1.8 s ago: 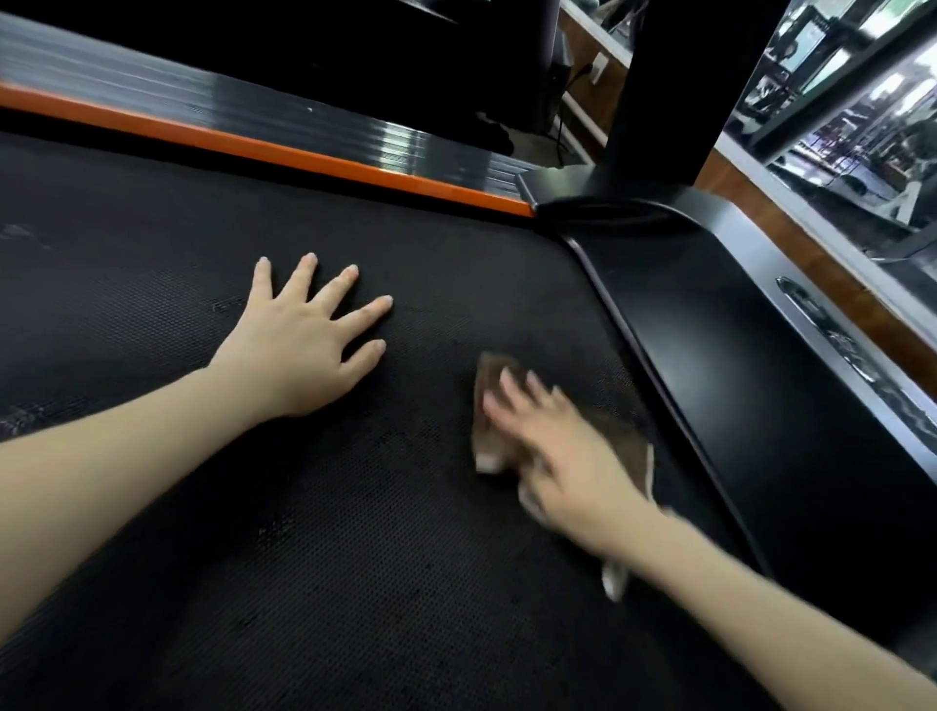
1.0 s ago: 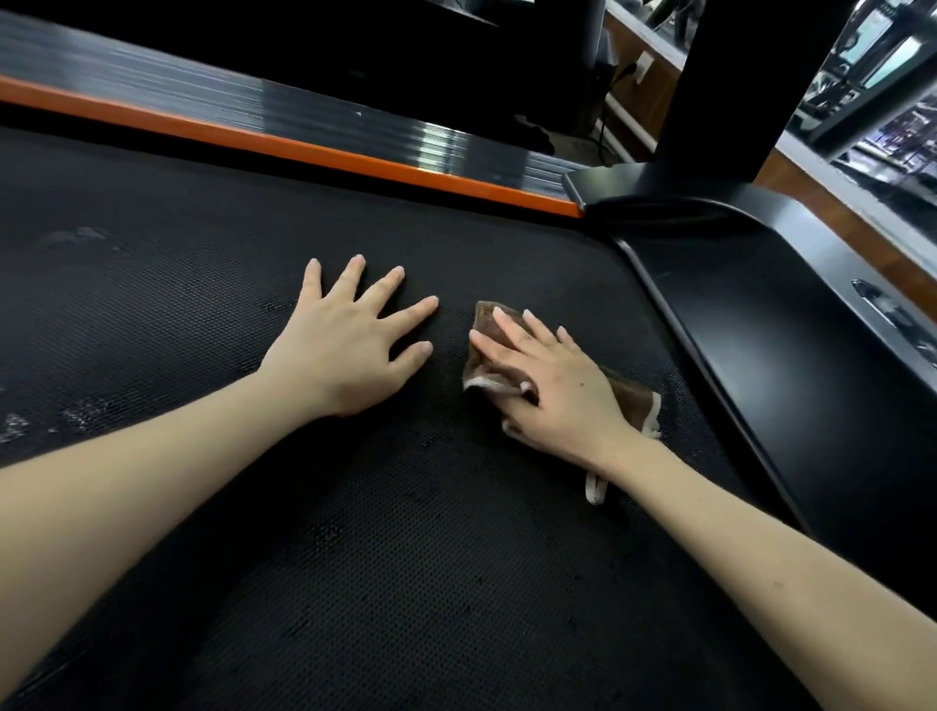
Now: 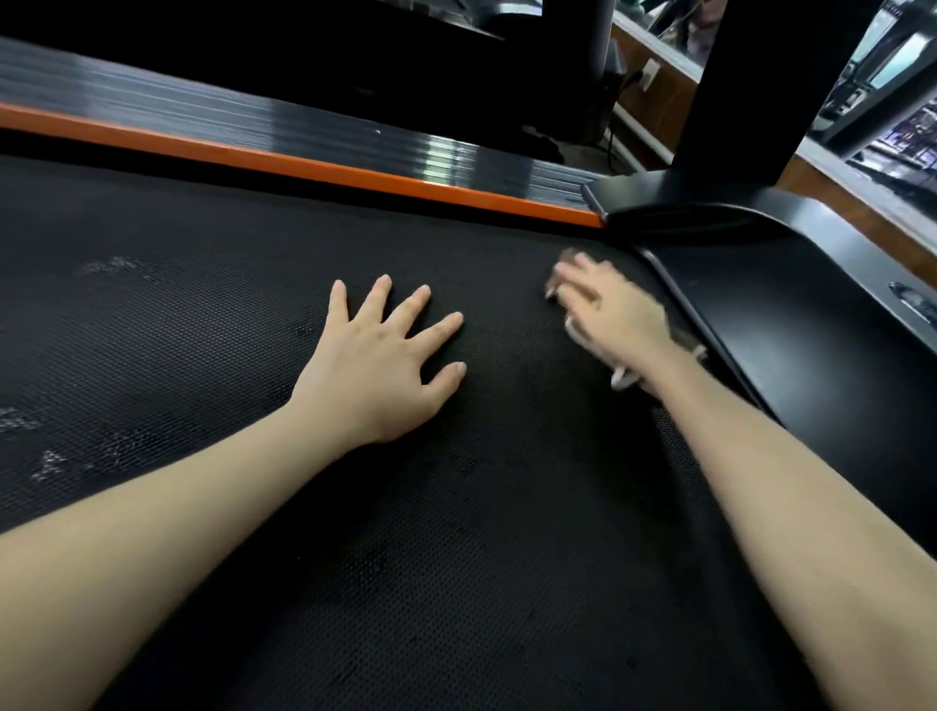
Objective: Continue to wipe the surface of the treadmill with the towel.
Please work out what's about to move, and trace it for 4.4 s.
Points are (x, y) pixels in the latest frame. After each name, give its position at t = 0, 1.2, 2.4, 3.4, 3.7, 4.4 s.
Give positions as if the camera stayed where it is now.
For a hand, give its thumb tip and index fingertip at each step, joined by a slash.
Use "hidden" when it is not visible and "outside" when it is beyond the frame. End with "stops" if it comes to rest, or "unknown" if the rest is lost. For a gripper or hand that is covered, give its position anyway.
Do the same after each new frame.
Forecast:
brown towel with white trim: (615, 323) (636, 409) (700, 562) outside (863, 679) (580, 457)
left hand: (468, 357)/(462, 302) (468, 372)/(465, 312) (265, 592)/(280, 463) (270, 589)/(286, 468) (272, 583)/(284, 466) (298, 383)/(301, 311)
right hand: (558, 286)/(553, 264) (563, 378)/(556, 339) (619, 515)/(596, 449) outside (808, 595)/(789, 539) (513, 394)/(506, 356)

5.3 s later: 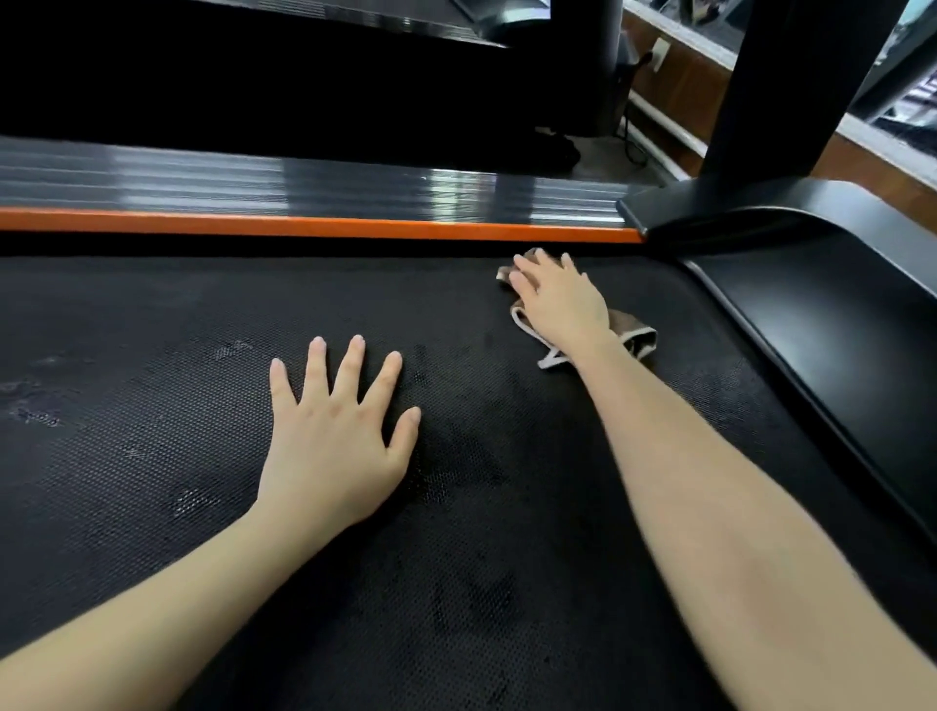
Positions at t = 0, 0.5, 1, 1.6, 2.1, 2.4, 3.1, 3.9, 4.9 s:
brown towel with white trim: (568, 315) (565, 313) (598, 336) (575, 603) (549, 425) (513, 516) outside (473, 378) (477, 335)
left hand: (416, 408)/(389, 355) (417, 409)/(389, 354) (419, 409)/(395, 348) (416, 406)/(393, 346) (253, 534)/(258, 457) (187, 647)/(192, 549) (182, 653)/(183, 553) (187, 649)/(188, 555) (207, 434)/(209, 368)
right hand: (518, 272)/(517, 253) (523, 279)/(527, 253) (559, 290)/(555, 276) (503, 628)/(466, 560) (482, 393)/(477, 356) (418, 489)/(406, 446) outside (404, 338)/(403, 313) (415, 300)/(415, 279)

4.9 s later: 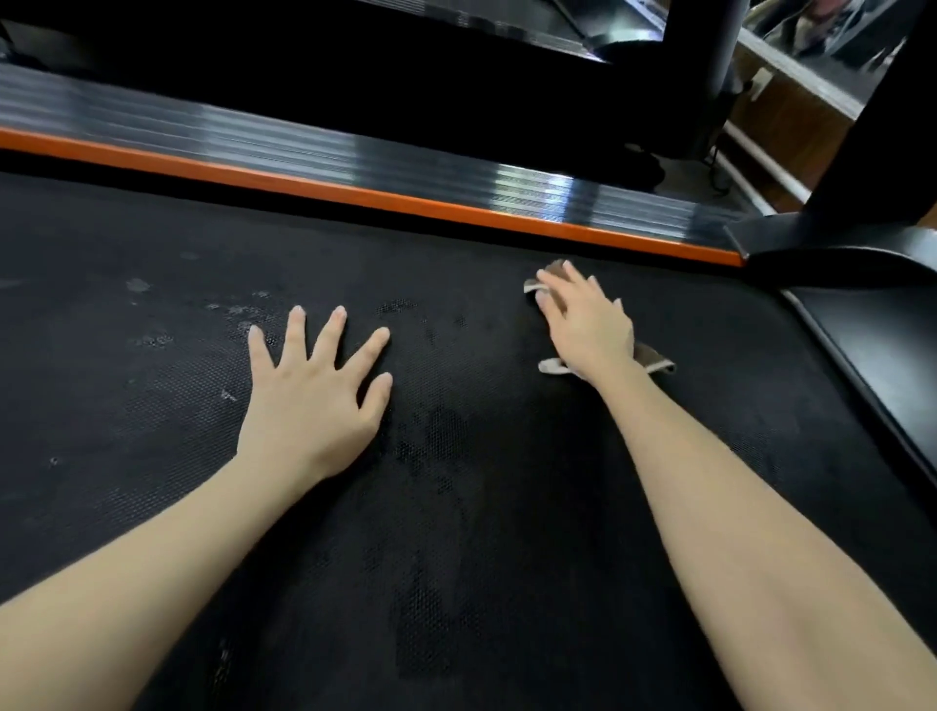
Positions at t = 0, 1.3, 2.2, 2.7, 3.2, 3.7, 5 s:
brown towel with white trim: (590, 328) (505, 383) (555, 446) (522, 572) outside outside outside
left hand: (388, 372)/(381, 320) (389, 373)/(384, 322) (324, 584)/(337, 505) (329, 570)/(339, 488) (329, 568)/(339, 490) (328, 568)/(337, 489) (323, 561)/(335, 488)
right hand: (541, 290)/(538, 272) (436, 365)/(432, 334) (483, 423)/(475, 384) (433, 541)/(422, 486) outside outside outside

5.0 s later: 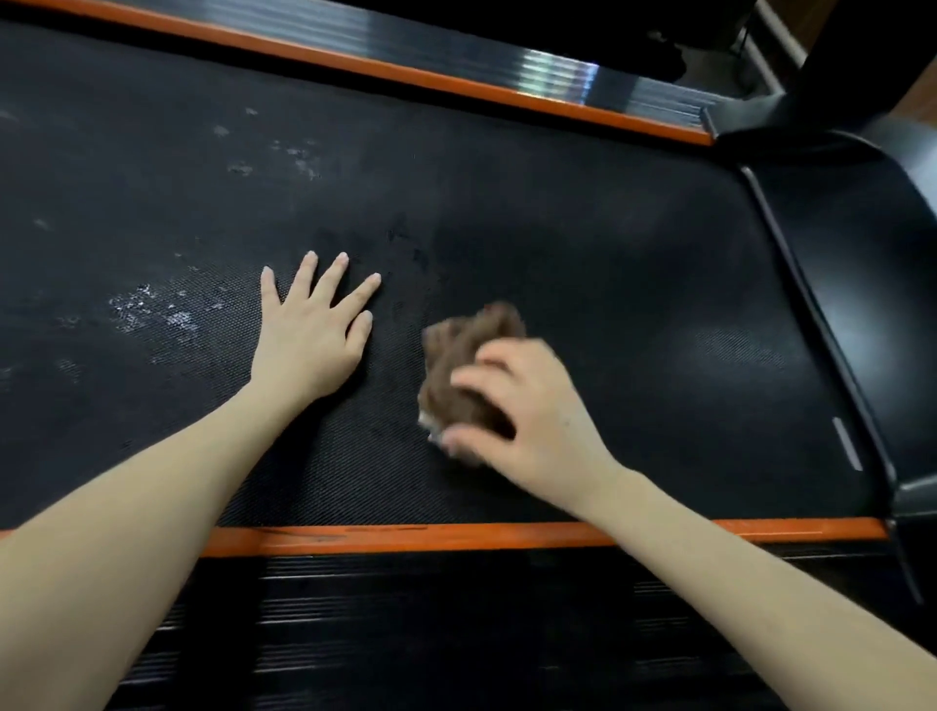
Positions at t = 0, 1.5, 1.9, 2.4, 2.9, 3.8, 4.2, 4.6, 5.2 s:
brown towel with white trim: (468, 378) (550, 458) (423, 456) (434, 433) (415, 409) (404, 191) (420, 165) (396, 221) (384, 124)
left hand: (367, 308)/(372, 272) (369, 311)/(370, 273) (367, 312)/(368, 275) (367, 310)/(373, 271) (289, 271)/(289, 228) (284, 267)/(290, 229) (306, 187)/(299, 154) (307, 189)/(301, 153) (302, 183)/(299, 152)
right hand: (446, 418)/(459, 383) (513, 481)/(487, 445) (367, 480)/(351, 466) (379, 438)/(372, 425) (376, 420)/(363, 411) (369, 197)/(367, 181) (396, 168)/(390, 151) (371, 237)/(365, 228) (360, 117)/(356, 112)

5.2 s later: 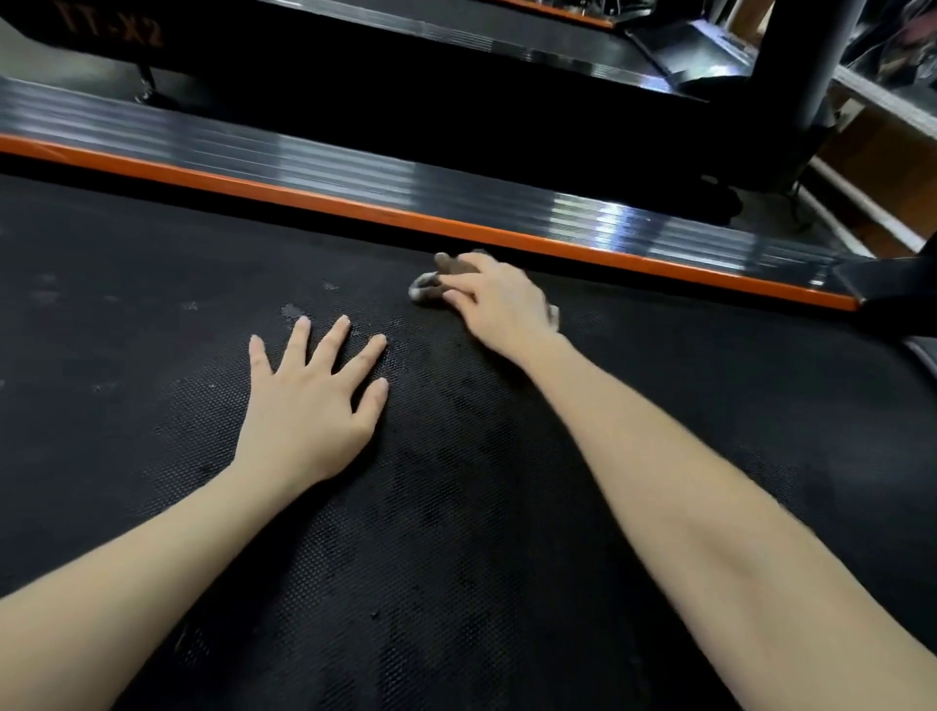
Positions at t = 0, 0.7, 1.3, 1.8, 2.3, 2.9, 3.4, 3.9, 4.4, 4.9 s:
brown towel with white trim: (477, 290) (499, 442) (475, 623) (409, 590) outside outside outside outside outside (435, 407)
left hand: (384, 379)/(379, 329) (384, 380)/(381, 332) (293, 569)/(300, 495) (206, 683)/(241, 557) (204, 692)/(250, 559) (202, 684)/(243, 557) (208, 683)/(246, 563) (195, 690)/(238, 566) (264, 467)/(278, 400) (246, 475)/(277, 402)
right hand: (451, 285)/(444, 276) (468, 467)/(450, 449) (461, 666)/(443, 628) (402, 617)/(386, 580) outside outside (657, 703)/(637, 645) outside outside (370, 437)/(398, 361)

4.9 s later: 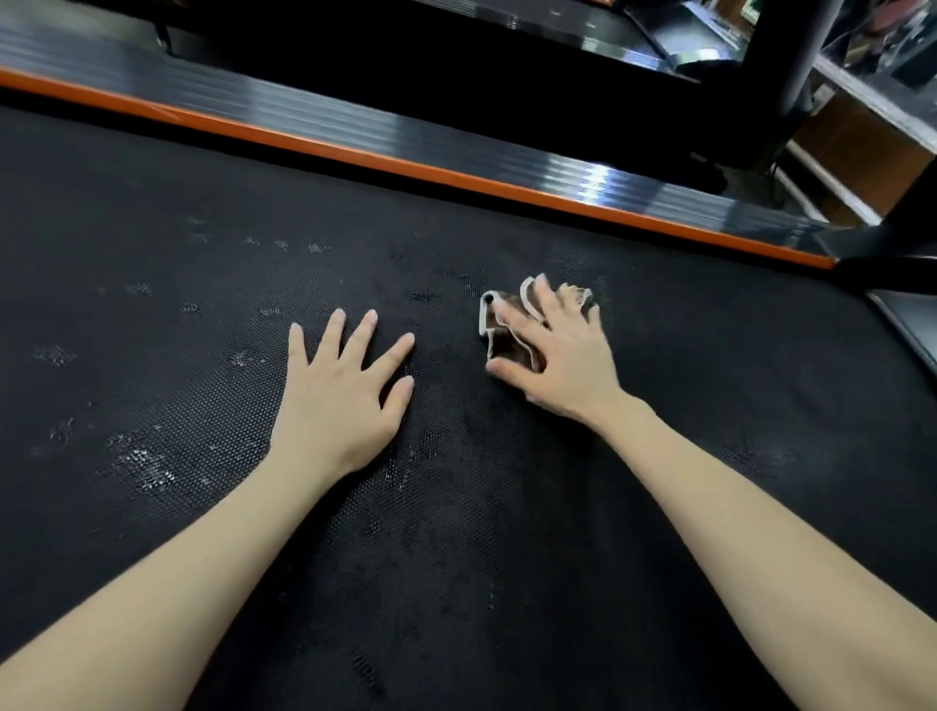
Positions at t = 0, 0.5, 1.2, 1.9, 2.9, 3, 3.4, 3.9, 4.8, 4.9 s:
brown towel with white trim: (533, 331) (511, 378) (489, 247) (458, 234) (507, 386) (497, 422) (406, 526) (522, 645) (394, 617) (394, 614)
left hand: (411, 375)/(407, 329) (412, 378)/(404, 340) (408, 377)/(405, 341) (409, 380)/(406, 341) (287, 460)/(285, 398) (284, 460)/(284, 393) (282, 462)/(285, 392) (279, 454)/(286, 391) (271, 454)/(284, 391) (270, 446)/(284, 390)
right hand: (488, 352)/(495, 299) (481, 423)/(458, 401) (445, 260)/(437, 246) (415, 243)/(409, 240) (466, 360)/(460, 339) (442, 405)/(436, 380) (328, 561)/(327, 498) (468, 702)/(430, 664) (335, 672)/(316, 602) (330, 679)/(312, 604)

